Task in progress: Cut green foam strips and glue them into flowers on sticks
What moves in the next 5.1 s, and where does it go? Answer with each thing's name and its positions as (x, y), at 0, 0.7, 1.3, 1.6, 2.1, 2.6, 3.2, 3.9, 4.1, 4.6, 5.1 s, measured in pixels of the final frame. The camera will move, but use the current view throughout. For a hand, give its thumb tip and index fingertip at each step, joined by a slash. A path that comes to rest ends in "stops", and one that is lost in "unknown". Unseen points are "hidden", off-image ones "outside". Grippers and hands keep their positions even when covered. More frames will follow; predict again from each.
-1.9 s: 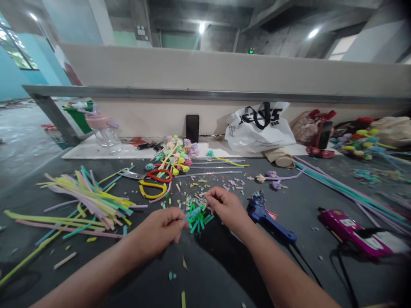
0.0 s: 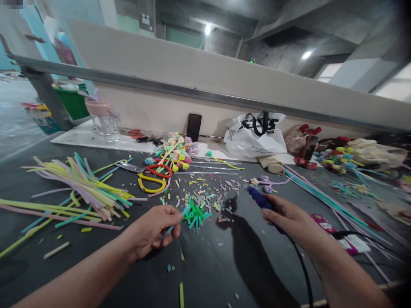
blue hot glue gun: (262, 201) (234, 230) (232, 236) (225, 238) (225, 237) (227, 235) (224, 238) (224, 237) (230, 232) (259, 224) (260, 224)
blue pipe-cleaner flower stem: (172, 227) (180, 213) stops
right hand: (263, 210)/(258, 198) (220, 242)/(213, 236) (210, 248)/(215, 248) (204, 252)/(212, 251) (204, 249)/(214, 254) (205, 245)/(214, 249) (203, 249)/(215, 255) (202, 247)/(214, 255) (209, 241)/(216, 245) (256, 232)/(261, 225) (232, 216)/(225, 212)

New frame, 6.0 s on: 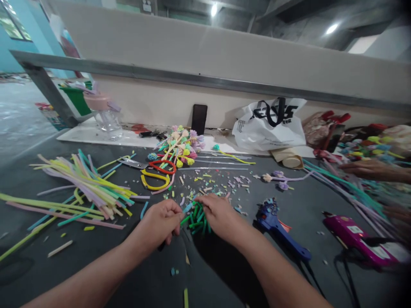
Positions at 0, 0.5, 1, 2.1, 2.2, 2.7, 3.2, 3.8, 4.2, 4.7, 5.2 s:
short green strip: hidden hidden (202, 206) (190, 213) stops
right hand: (206, 207)/(194, 204) (209, 201)/(201, 201) (208, 205)/(203, 207) (202, 206)/(201, 212) (201, 206)/(201, 212) (200, 207)/(200, 213) (201, 207)/(200, 215) (200, 209)/(199, 215) (198, 209)/(198, 215) (199, 210)/(194, 203) (197, 212)/(196, 213)

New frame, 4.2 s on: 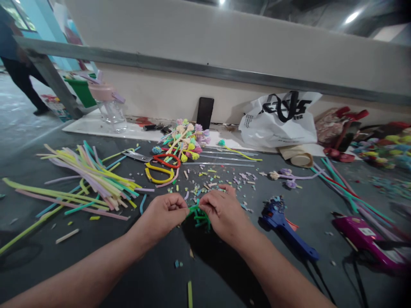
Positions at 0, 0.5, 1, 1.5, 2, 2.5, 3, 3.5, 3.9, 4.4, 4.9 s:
left hand: (188, 212)/(185, 215) (185, 208)/(184, 215) (186, 210)/(186, 218) (186, 211)/(186, 219) (185, 210)/(186, 217) (187, 214)/(188, 222) (186, 209)/(187, 216) (190, 213)/(191, 211) (190, 212)/(195, 210) (191, 209)/(194, 212) (191, 211)/(194, 214)
right hand: (204, 204)/(203, 210) (205, 205)/(199, 198) (202, 207)/(202, 208) (203, 207)/(203, 210) (203, 207)/(199, 203) (205, 214)/(201, 212) (209, 207)/(202, 193) (208, 212)/(203, 210) (208, 212)/(201, 207) (209, 211)/(209, 215) (208, 215)/(203, 211)

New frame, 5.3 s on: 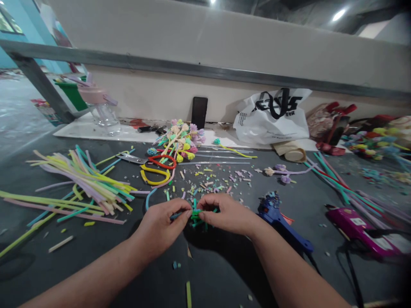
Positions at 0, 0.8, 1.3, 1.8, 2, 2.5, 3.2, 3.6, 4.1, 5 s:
blue hot glue gun: (279, 221) (279, 221) (279, 221) (279, 221) (279, 221) (279, 221) (266, 217) (269, 212) (246, 227) (229, 234)
blue pipe-cleaner flower stem: (180, 213) (181, 214) (178, 209) (175, 209) (173, 212) (171, 219) (175, 227) (178, 223) (180, 218) (187, 214)
short green strip: (195, 213) (195, 213) (195, 206) (197, 177) (190, 178) (185, 187) (189, 197) (184, 191) (189, 188) (194, 195)
left hand: (189, 213)/(192, 216) (188, 214)/(191, 217) (187, 209)/(189, 206) (196, 192)/(194, 195) (187, 189)/(185, 193) (183, 196)/(188, 198) (189, 204)/(191, 220) (188, 204)/(196, 209) (189, 198)/(196, 204) (193, 208)/(192, 221)
right hand: (201, 215)/(198, 216) (201, 215)/(196, 215) (218, 183)/(217, 170) (222, 189)/(213, 179) (224, 211)/(213, 208) (226, 223)/(219, 224) (267, 222)/(256, 209) (290, 231)/(286, 210) (226, 231)/(222, 234) (210, 241)/(217, 249)

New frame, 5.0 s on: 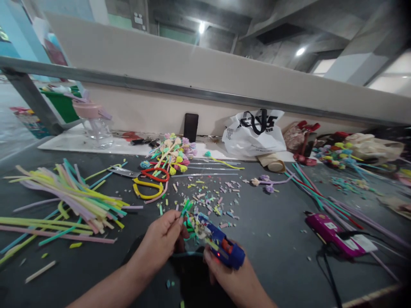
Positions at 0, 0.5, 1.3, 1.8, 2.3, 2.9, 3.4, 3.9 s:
blue hot glue gun: (220, 245) (217, 243) (217, 243) (224, 241) (264, 227) (270, 216) (270, 220) (270, 220)
blue pipe-cleaner flower stem: (180, 228) (180, 229) (180, 229) (176, 229) (164, 243) (165, 241) (164, 245) (166, 266)
short green strip: hidden hidden hidden hidden (208, 229) (208, 229) (208, 231) (193, 217)
left hand: (186, 220)/(185, 234) (185, 221)/(184, 235) (185, 220)/(184, 235) (184, 216)/(183, 230) (182, 214)/(183, 219) (184, 215)/(185, 222) (183, 214)/(183, 221) (187, 218)/(184, 227)
right hand: (203, 254)/(209, 262) (200, 254)/(208, 267) (200, 254)/(207, 266) (202, 249)/(207, 261) (244, 229)/(242, 241) (267, 225)/(272, 221) (215, 227)/(211, 230) (201, 218)/(197, 222)

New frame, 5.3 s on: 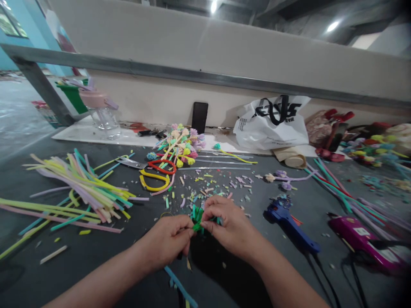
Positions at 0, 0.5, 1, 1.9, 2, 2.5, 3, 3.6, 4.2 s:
blue pipe-cleaner flower stem: (171, 272) (164, 272) (168, 284) (178, 234) (178, 231) (165, 266) (167, 267) (168, 266) (170, 269)
left hand: (194, 232)/(189, 246) (194, 227)/(188, 246) (192, 228)/(188, 243) (192, 227)/(191, 239) (192, 225)/(191, 236) (196, 223)/(193, 222) (194, 228)/(192, 228) (195, 225)/(192, 224) (195, 230)/(193, 228)
right hand: (204, 222)/(205, 227) (205, 221)/(205, 226) (206, 219)/(203, 211) (203, 221)/(203, 221) (204, 222)/(203, 222) (205, 221)/(202, 220) (205, 224)/(203, 222) (201, 225)/(198, 218) (203, 230)/(199, 224)

